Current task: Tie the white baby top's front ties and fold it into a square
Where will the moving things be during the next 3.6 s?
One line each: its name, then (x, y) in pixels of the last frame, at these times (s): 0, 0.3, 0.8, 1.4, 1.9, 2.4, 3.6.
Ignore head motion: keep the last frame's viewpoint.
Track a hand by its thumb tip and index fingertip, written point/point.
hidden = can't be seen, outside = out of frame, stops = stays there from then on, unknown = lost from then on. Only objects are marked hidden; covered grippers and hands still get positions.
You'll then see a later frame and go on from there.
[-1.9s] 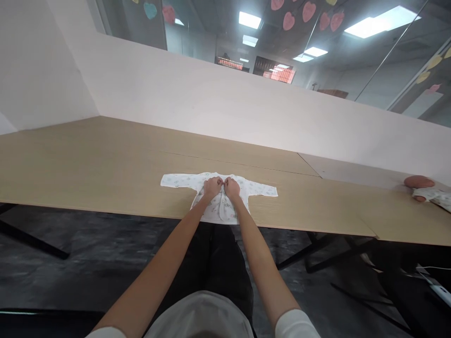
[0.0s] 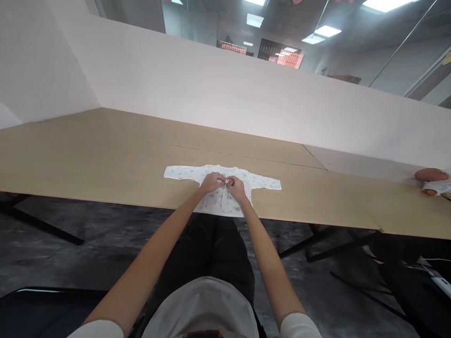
left hand: (223, 184)/(226, 183) (225, 183)/(226, 183) (225, 181)/(227, 181) (227, 192)/(225, 193) (222, 193)/(226, 192) (226, 193)/(227, 191) (221, 184)/(223, 183)
right hand: (230, 184)/(226, 180) (230, 183)/(231, 178) (232, 181)/(231, 178) (233, 183)/(231, 182) (229, 194)/(228, 189) (230, 192)/(230, 187) (234, 178)/(231, 176)

